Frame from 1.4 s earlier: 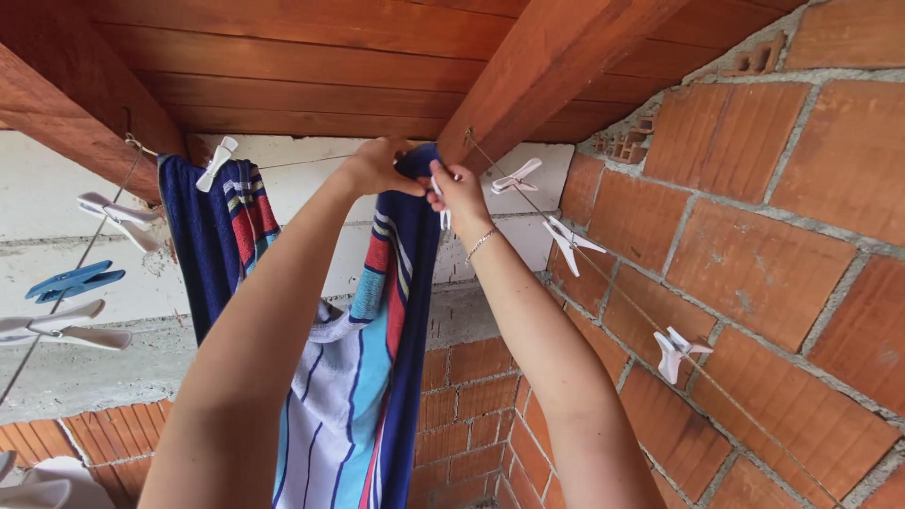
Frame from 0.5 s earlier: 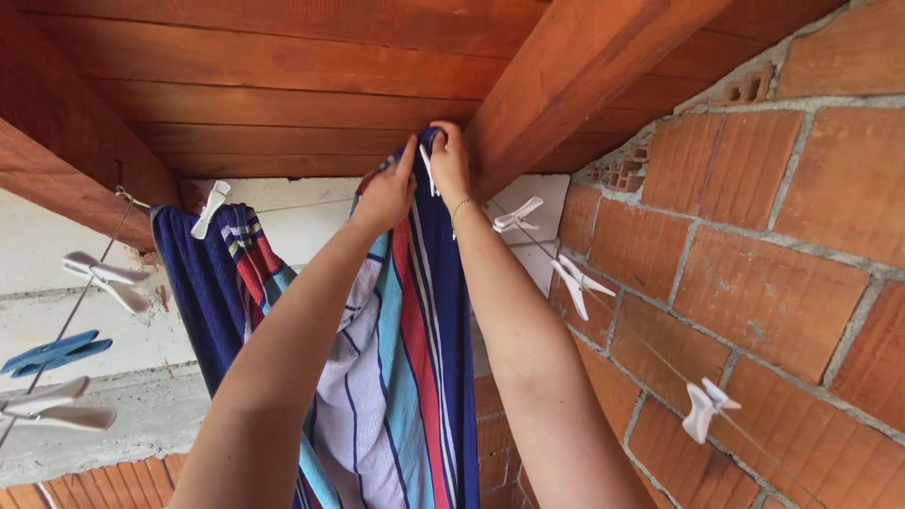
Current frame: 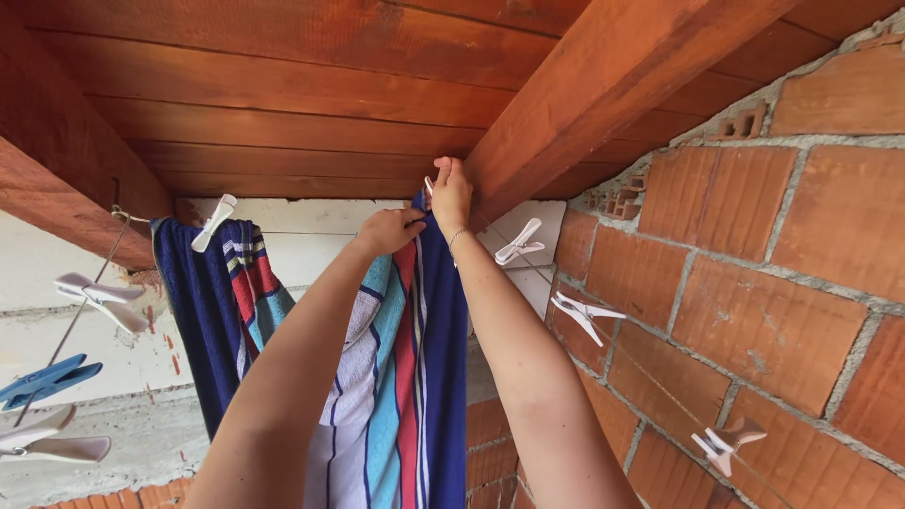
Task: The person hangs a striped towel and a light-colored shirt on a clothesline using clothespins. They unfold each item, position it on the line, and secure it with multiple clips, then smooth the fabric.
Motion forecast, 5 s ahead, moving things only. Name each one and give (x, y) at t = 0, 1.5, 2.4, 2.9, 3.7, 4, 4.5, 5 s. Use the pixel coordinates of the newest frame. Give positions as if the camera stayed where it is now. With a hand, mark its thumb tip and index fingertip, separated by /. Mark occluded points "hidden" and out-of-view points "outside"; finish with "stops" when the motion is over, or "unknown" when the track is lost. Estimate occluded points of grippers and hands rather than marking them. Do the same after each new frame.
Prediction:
striped towel: (353, 368) (358, 377) (341, 394) (331, 432) (347, 458) (344, 455) (330, 455) (334, 438)
white clothespin: (430, 188) hidden (422, 225) stops
left hand: (425, 223)/(425, 217) (429, 241)/(418, 234) (420, 248)/(412, 216) (364, 290)/(327, 281) (320, 369)/(325, 369) (338, 336)/(322, 354) (266, 325)/(272, 316) (187, 248)/(161, 241)
right hand: (447, 160)/(437, 163) (440, 154)/(439, 168) (415, 198)/(414, 194) (424, 217)/(425, 194) (348, 364)/(345, 350) (363, 322)/(367, 327) (330, 311)/(317, 304) (226, 224)/(251, 191)

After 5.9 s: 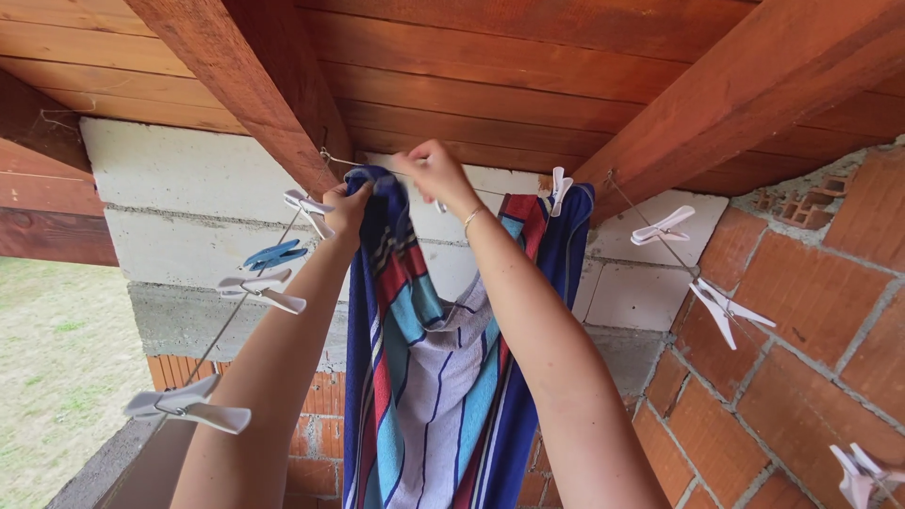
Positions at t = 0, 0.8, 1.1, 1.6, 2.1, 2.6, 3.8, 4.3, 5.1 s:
striped towel: (441, 361) (442, 374) (444, 373) (441, 353) (438, 335) (437, 329) (451, 329) (456, 327) (456, 348)
white clothespin: (437, 202) (407, 251) (445, 209) (427, 191) (412, 176) (400, 163) (400, 157) (401, 174) (402, 180)
left hand: (370, 184)/(369, 193) (329, 186)/(340, 196) (378, 198)/(364, 199) (349, 179)/(350, 163) (377, 183)/(388, 163) (393, 179)/(389, 169) (378, 175)/(380, 179) (386, 178)/(387, 177) (405, 222)/(415, 198)
right hand: (396, 158)/(411, 157) (392, 224)/(389, 210) (441, 164)/(420, 146) (426, 143)/(398, 116) (405, 129)/(385, 117) (402, 141)/(392, 138) (385, 148)/(398, 134) (389, 167)/(403, 158) (479, 250)/(471, 245)

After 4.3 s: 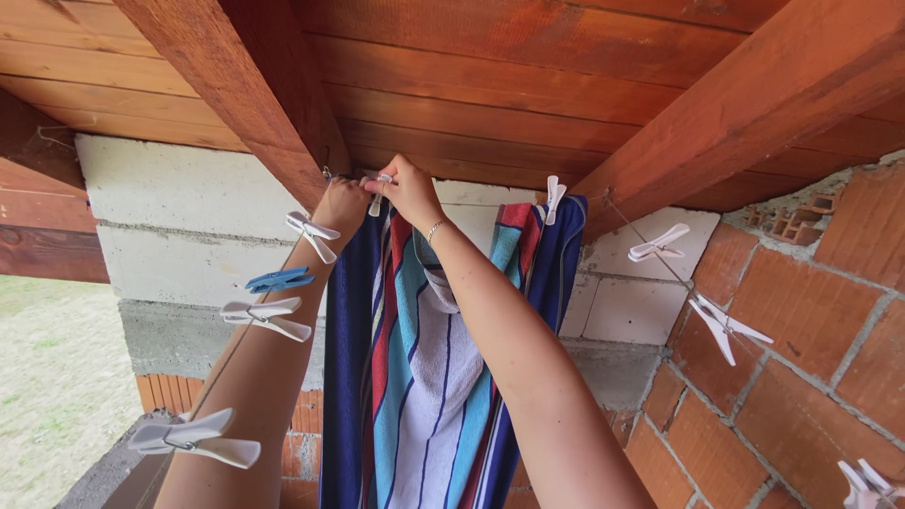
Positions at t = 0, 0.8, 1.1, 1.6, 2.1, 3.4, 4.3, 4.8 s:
striped towel: (441, 353) (440, 378) (436, 377) (436, 382) (452, 372) (445, 385) (440, 406) (442, 414)
left hand: (367, 195)/(367, 194) (382, 245)/(393, 219) (441, 306)/(434, 302) (447, 321)/(430, 319) (453, 387)/(411, 373) outside outside outside
right hand: (367, 185)/(382, 175) (464, 272)/(456, 267) (461, 311)/(458, 297) (453, 317)/(465, 314) (459, 296)/(478, 306) (451, 437)/(451, 446) (462, 459)/(464, 458) outside

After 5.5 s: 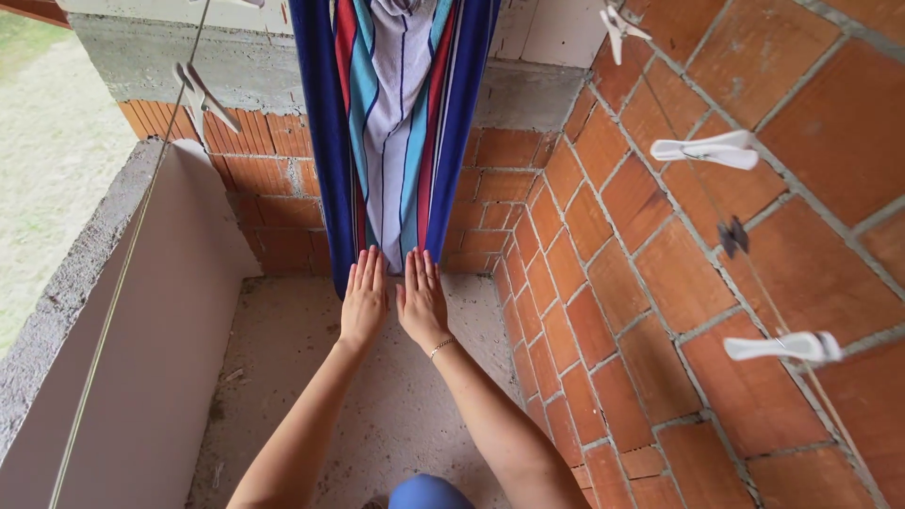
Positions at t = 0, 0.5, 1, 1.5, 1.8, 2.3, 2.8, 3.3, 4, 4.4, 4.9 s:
left hand: (385, 290)/(382, 253) (404, 355)/(398, 318) (421, 463)/(412, 426) outside outside outside outside outside outside outside outside
right hand: (397, 284)/(407, 253) (421, 358)/(426, 321) (437, 452)/(444, 413) outside/(440, 501) outside outside outside outside outside outside outside

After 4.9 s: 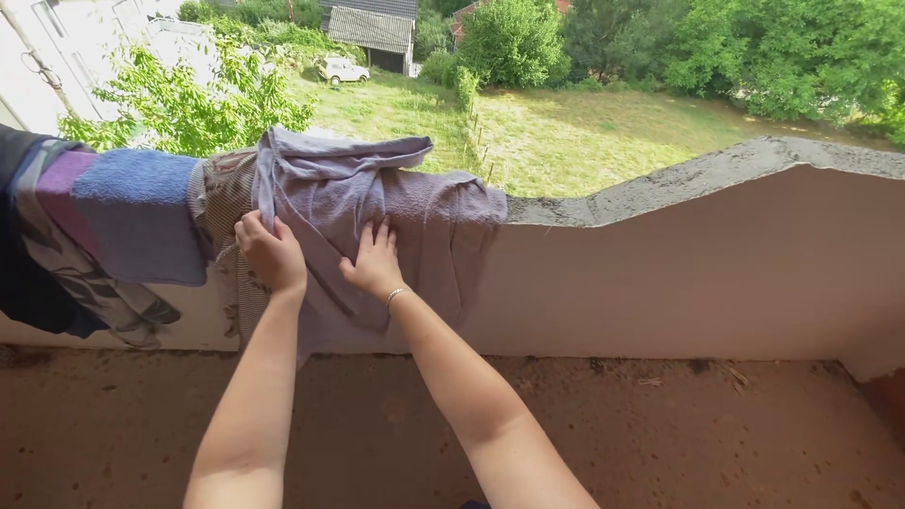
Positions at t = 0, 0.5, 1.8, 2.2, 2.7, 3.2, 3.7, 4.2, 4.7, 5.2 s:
light lilac cloth: (322, 205) (354, 208) (568, 336) (659, 385) (696, 481) outside outside outside hidden hidden
left hand: (276, 222)/(261, 214) (376, 247)/(382, 231) (522, 349)/(523, 332) (552, 356)/(565, 340) (660, 414)/(687, 416) outside outside outside outside unknown
right hand: (341, 263)/(370, 221) (402, 228)/(384, 230) (623, 381)/(598, 374) (654, 405)/(630, 397) (732, 455)/(709, 449) outside outside outside unknown

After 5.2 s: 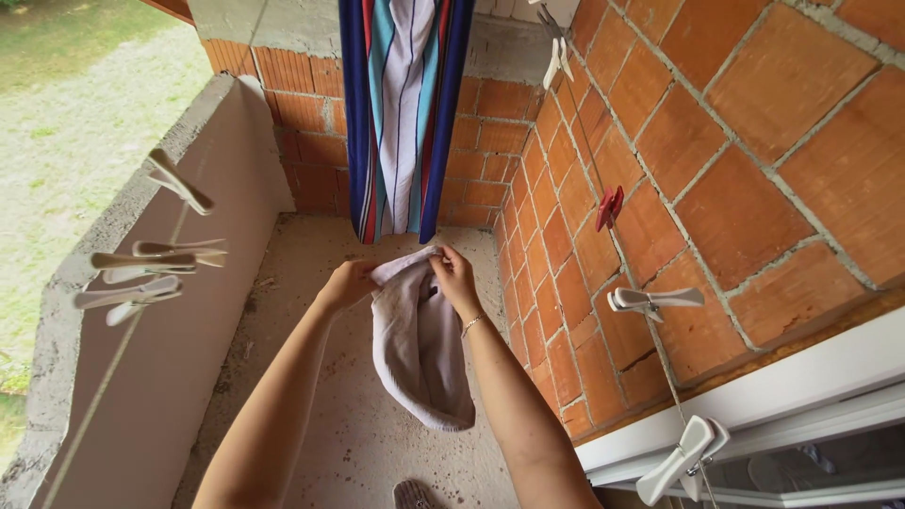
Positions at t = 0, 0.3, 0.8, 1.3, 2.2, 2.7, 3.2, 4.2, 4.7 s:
light lilac cloth: (420, 336) (391, 289) (383, 295) (384, 253) (376, 261) (389, 246) (378, 264) (388, 227) (383, 277)
left hand: (381, 284)/(388, 270) (377, 234)/(384, 226) (391, 168)/(391, 159) (360, 252)/(346, 251) (313, 165)/(306, 153) (369, 231)/(373, 237) (332, 141)/(342, 115) (344, 158)/(350, 149) (339, 151)/(352, 143)
right hand: (431, 255)/(428, 255) (429, 227)/(424, 231) (377, 186)/(390, 192) (470, 116)/(465, 88) (471, 144)/(472, 139) (439, 237)/(436, 242) (415, 135)/(406, 123) (429, 151)/(438, 166) (425, 131)/(438, 141)

